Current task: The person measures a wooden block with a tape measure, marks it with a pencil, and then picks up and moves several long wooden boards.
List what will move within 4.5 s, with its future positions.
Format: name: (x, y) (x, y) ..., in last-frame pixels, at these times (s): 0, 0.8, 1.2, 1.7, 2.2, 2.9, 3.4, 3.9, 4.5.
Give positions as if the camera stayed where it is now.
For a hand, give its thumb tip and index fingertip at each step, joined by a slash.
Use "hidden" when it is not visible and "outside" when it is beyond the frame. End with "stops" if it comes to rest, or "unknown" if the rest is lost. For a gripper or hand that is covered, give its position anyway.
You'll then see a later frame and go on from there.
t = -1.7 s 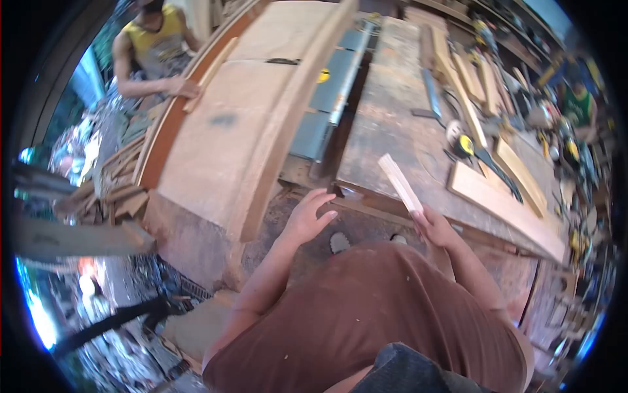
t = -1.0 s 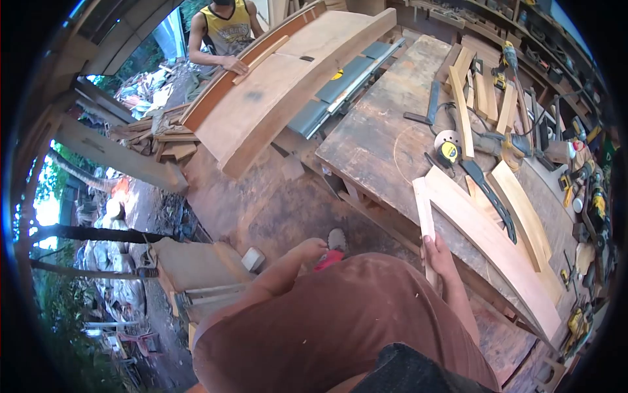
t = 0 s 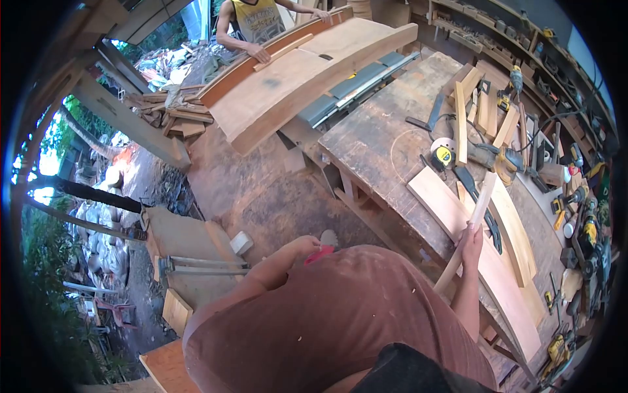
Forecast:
thin pale wooden slat: (469, 234) (475, 237) (475, 237) (477, 237) (476, 237) (432, 148) (457, 200) hidden hidden
left hand: (321, 249)/(320, 243) (325, 250)/(325, 245) (325, 251)/(323, 246) (324, 258)/(326, 254) (322, 259)/(323, 258) (334, 247)/(334, 242) (306, 258)/(308, 257) (280, 159)/(280, 154) (240, 73)/(235, 68)
right hand: (473, 221)/(467, 221) (481, 221)/(474, 222) (481, 222)/(474, 222) (480, 223)/(475, 225) (480, 223)/(474, 225) (435, 176)/(420, 155) (457, 203)/(468, 195) (433, 159)/(443, 148) (431, 162)/(446, 142)

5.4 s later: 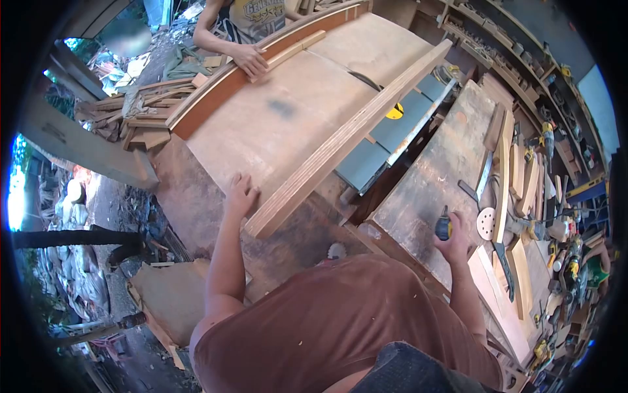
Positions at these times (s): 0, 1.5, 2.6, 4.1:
yellow and black tape measure: (444, 228) (422, 232) (425, 234) (469, 301)
short wooden block: (278, 60) (278, 60) (298, 197) (438, 251)
long narrow wooden strip: (504, 175) (504, 175) (483, 157) (530, 279)
left hand: (254, 185)/(245, 172) (262, 143)/(260, 129) (312, 218)/(295, 196) (471, 274)/(469, 264)
right hand: (439, 233)/(453, 211) (412, 237)/(422, 217) (471, 204)/(468, 204) (472, 291)/(468, 259)

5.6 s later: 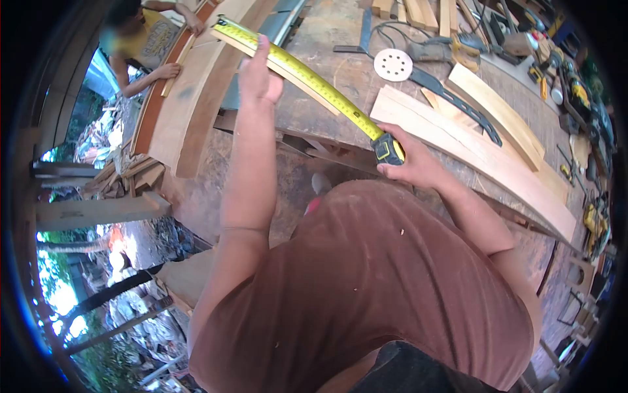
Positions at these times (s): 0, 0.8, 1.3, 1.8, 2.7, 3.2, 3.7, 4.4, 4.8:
yellow and black tape measure: (389, 150) (396, 138) (395, 127) (365, 126) (308, 121) (305, 121) (310, 121) (311, 111) (311, 107)
short wooden block: (277, 71) (284, 53) (291, 50) (284, 40) (263, 30) (257, 30) (259, 28) (257, 24) (250, 18)
left hand: (258, 35)/(267, 38) (261, 21)/(272, 23) (276, 19)/(279, 20) (263, 13)/(277, 13) (246, 10)/(257, 8) (240, 10)/(253, 7) (240, 7)/(254, 3) (229, 5)/outside (190, 12)/outside
right hand: (382, 167)/(380, 123) (391, 152)/(392, 109) (390, 142)/(389, 102) (366, 128)/(353, 107) (310, 122)/(309, 106) (306, 121)/(307, 105) (313, 123)/(308, 104) (303, 120)/(309, 96) (303, 115)/(308, 95)

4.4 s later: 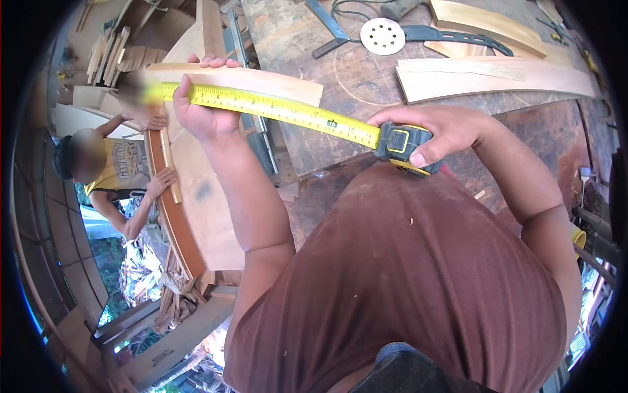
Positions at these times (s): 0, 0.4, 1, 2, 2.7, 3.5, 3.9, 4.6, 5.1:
yellow and black tape measure: (407, 148) (419, 148) (446, 143) (500, 127) (505, 125) (492, 131) (492, 128) (508, 121) (506, 125)
short wooden block: (237, 80) (227, 77) (238, 51) (273, 27) (284, 26) (255, 13) outside (290, 22) (296, 19)
left hand: (183, 79)/(193, 56) (141, 122)/(179, 52) (155, 105)/(185, 28) (133, 70)/outside (139, 53)/outside (141, 74)/outside (130, 91)/outside (135, 55)/outside (153, 41)/outside
right hand: (415, 168)/(372, 127) (430, 167)/(377, 128) (475, 147)/(401, 124) (531, 128)/(450, 113) (535, 128)/(455, 114) (520, 136)/(446, 111) (519, 129)/(446, 107) (533, 120)/(458, 112) (532, 123)/(463, 115)

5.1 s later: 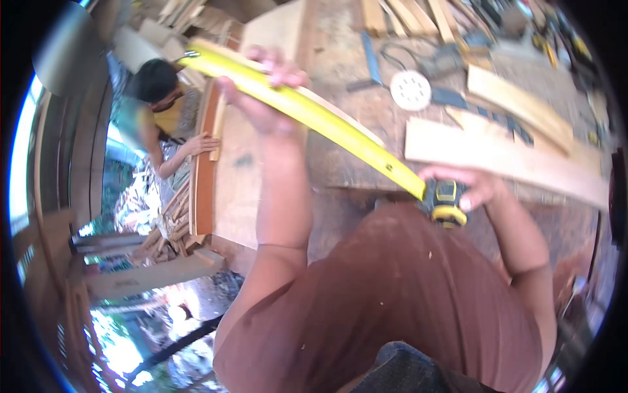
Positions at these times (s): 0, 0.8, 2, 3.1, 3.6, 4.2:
yellow and black tape measure: (446, 201) (444, 200) (446, 213) (452, 207) (471, 204) (474, 182)
short wooden block: (292, 88) (290, 105) (310, 113) (313, 117) (340, 154) (364, 119)
left hand: (209, 83)/(249, 55) (192, 108)/(227, 70) (207, 103)/(240, 72) (273, 91)/(304, 83) (337, 121)/(341, 129) (362, 115)/(344, 104)
right hand: (466, 207)/(417, 182) (463, 208)/(415, 183) (408, 186)/(406, 199) (410, 175)/(415, 191) (471, 156)/(447, 155) (480, 142)/(453, 149)

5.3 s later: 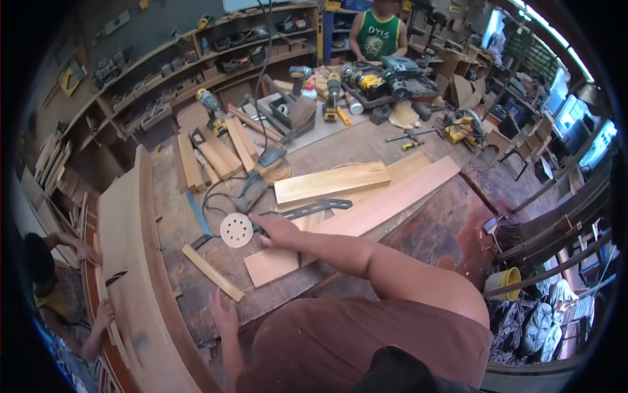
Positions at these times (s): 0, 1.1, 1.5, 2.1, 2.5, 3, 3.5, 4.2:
yellow and black tape measure: (261, 229) (245, 241) stops
short wooden block: (212, 273) (230, 276) (326, 114) (395, 79) (383, 70) (377, 65) hidden hidden
left hand: (231, 301)/(216, 287) (219, 295)/(215, 267) (233, 255)/(230, 245) (285, 245)/(273, 240) (284, 243)/(274, 239) (282, 244)/(272, 239) (282, 244)/(271, 242) (251, 292)/(238, 288)
right hand: (262, 237)/(252, 212) (251, 245)/(230, 229) (353, 138)/(362, 130) (393, 83)/(387, 90) (380, 74)/(376, 81) (373, 65)/(370, 70) (369, 53)/(364, 57) (305, 246)/(292, 234)

